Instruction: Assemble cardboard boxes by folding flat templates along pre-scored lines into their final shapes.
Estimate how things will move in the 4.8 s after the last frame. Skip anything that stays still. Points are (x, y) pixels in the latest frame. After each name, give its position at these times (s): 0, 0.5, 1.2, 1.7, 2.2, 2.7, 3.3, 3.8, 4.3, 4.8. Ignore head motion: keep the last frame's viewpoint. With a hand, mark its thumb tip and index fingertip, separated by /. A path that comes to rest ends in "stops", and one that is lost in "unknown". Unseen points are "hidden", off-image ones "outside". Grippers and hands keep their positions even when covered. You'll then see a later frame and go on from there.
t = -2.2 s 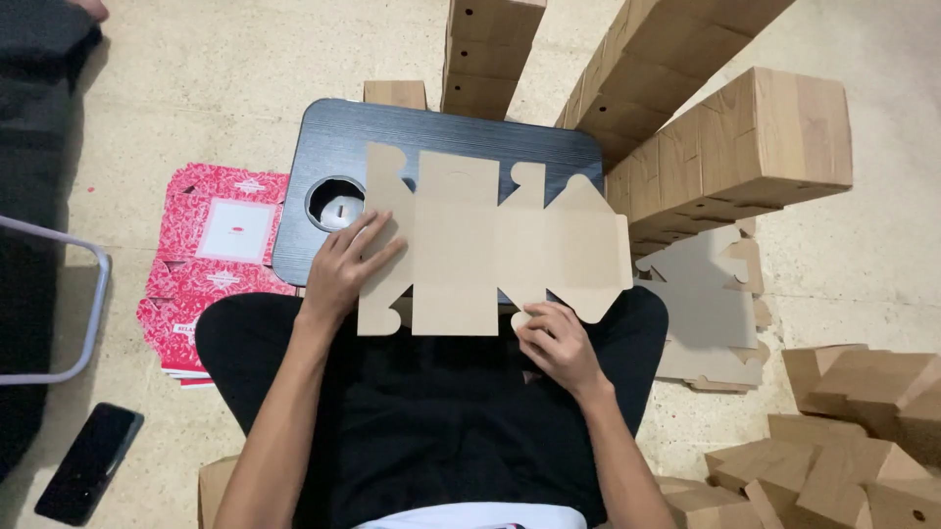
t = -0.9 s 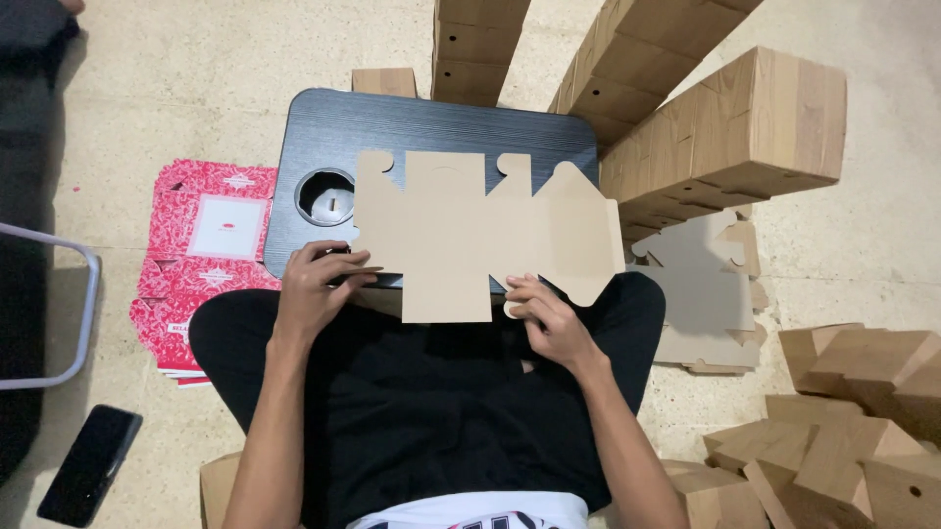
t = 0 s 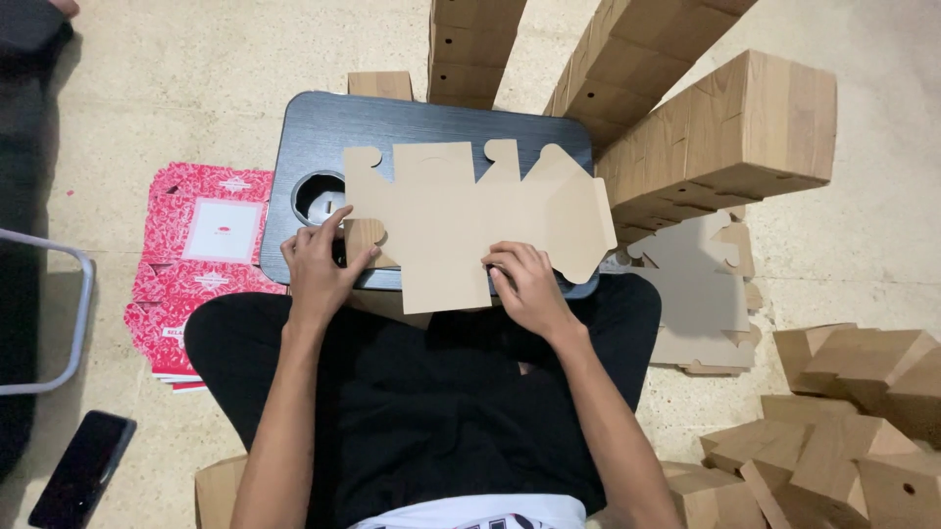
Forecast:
left hand: (374, 251)/(349, 210) (377, 248)/(370, 233) (364, 257)/(376, 227) (363, 224)/(354, 191) (374, 183)/(374, 163) (362, 161)/(362, 163) (368, 153)/(348, 125) (381, 160)/(371, 136) (377, 153)/(341, 109) (376, 148)/(373, 102)
right hand: (492, 270)/(484, 262) (412, 284)/(412, 249) (382, 279)/(370, 239) (390, 283)/(366, 241) (390, 286)/(376, 253) (381, 284)/(380, 235) (364, 308)/(357, 265) (366, 295)/(359, 257) (378, 294)/(373, 265) (368, 280)/(382, 271)

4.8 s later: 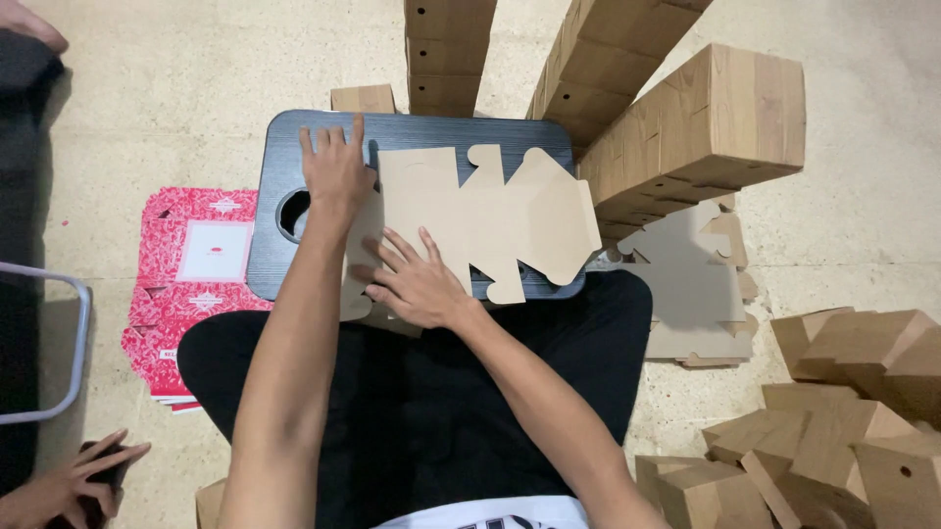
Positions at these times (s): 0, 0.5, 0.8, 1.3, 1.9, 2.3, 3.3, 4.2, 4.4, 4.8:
left hand: (365, 163)/(359, 118) (345, 206)/(358, 187) (359, 229)/(356, 200) (377, 252)/(375, 227) (377, 246)/(381, 227) (393, 244)/(376, 217) (419, 276)/(422, 272) (425, 253)/(427, 251) stops
right hand: (359, 295)/(374, 284) (362, 293)/(357, 271) (361, 298)/(352, 271) (376, 281)/(376, 286) (396, 255)/(402, 291) (390, 259)/(405, 292) (493, 185)/(474, 188) (528, 302)/(507, 289) (521, 307)/(505, 293) (527, 301)/(511, 289)

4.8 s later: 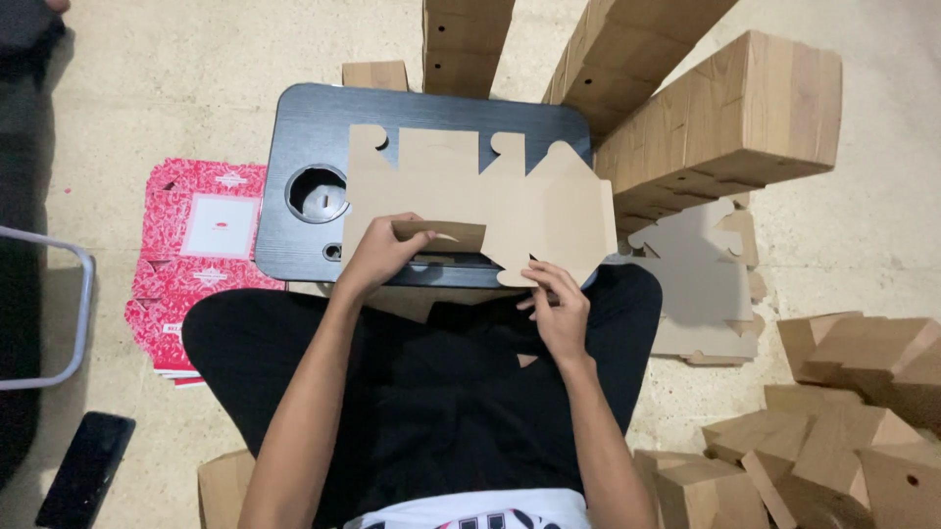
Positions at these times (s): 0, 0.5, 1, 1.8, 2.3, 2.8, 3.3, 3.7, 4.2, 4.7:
left hand: (433, 239)/(435, 234) (435, 234)/(435, 231) (437, 232)/(440, 229) (433, 235)/(437, 231) (432, 247)/(434, 241) (437, 244)/(434, 240) (439, 242)/(438, 239) (438, 243)/(437, 238) (447, 225)/(444, 236) (403, 337)/(385, 257)
right hand: (539, 287)/(524, 274) (533, 288)/(530, 275) (536, 269)/(533, 265) (493, 225)/(481, 215) (475, 229)/(455, 220) (483, 229)/(465, 223) (489, 234)/(473, 224) (463, 241)/(440, 229) (464, 241)/(438, 210) (452, 228)/(450, 237)

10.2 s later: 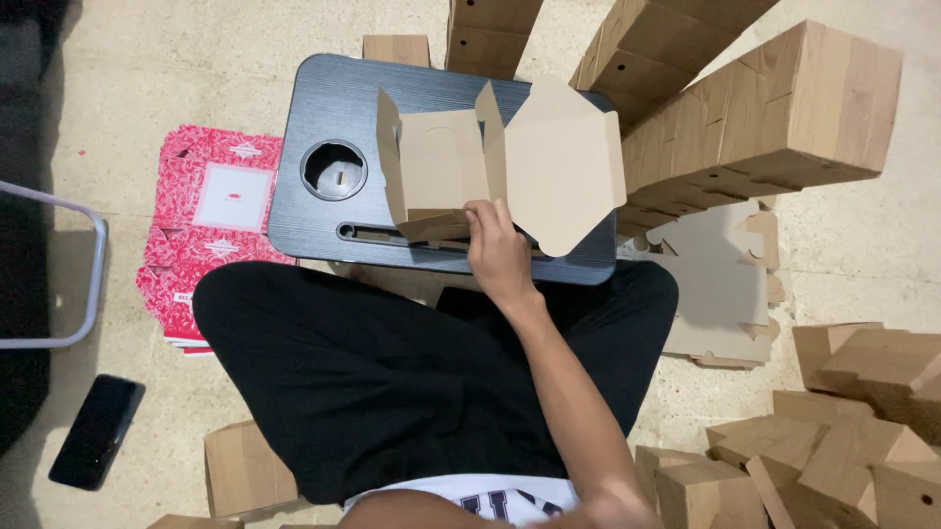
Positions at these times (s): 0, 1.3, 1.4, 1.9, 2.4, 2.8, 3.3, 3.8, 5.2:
brown cardboard box template: (475, 172) (474, 173) (472, 170) (473, 237) (471, 173) (468, 172) (469, 177) (473, 181) (448, 208)
left hand: (550, 447)/(551, 441) (428, 214)/(445, 211) (428, 214)/(447, 208) (441, 286)/(446, 281) (435, 223)/(433, 224) (433, 222)/(427, 222) (432, 222)/(422, 225) (443, 230)/(434, 211) (454, 293)/(459, 267)
right hand: (472, 215)/(467, 215) (475, 220)/(456, 219) (475, 220)/(455, 219) (464, 279)/(460, 285) (463, 220)/(457, 229) (461, 222)/(455, 230) (464, 221)/(460, 232) (457, 222)/(459, 238) (503, 289)/(488, 269)

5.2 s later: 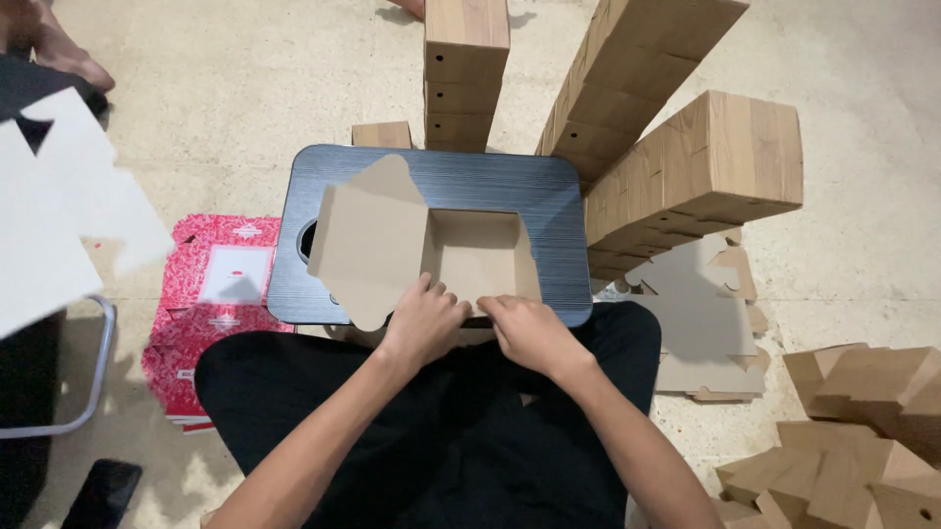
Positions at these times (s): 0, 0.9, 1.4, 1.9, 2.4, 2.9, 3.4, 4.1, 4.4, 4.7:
brown cardboard box template: (444, 257) (436, 246) (438, 248) (440, 243) (443, 236) (441, 236) (440, 247) (438, 256) (430, 253) (431, 246)
left hand: (456, 333)/(459, 310) (463, 279)/(460, 278) (455, 283)/(464, 270) (459, 283)/(471, 267) (465, 268)/(471, 268) (470, 271)/(477, 269) (487, 297)/(485, 288) (434, 317)/(446, 291) (443, 296)/(441, 289) (443, 282)/(439, 276)
right hand: (499, 323)/(484, 308) (509, 311)/(509, 300) (502, 279)/(497, 261) (504, 275)/(493, 268) (502, 275)/(492, 278) (495, 276)/(487, 273) (487, 269)/(481, 264) (479, 284)/(477, 287) (474, 280)/(482, 285) (476, 274)/(473, 276)

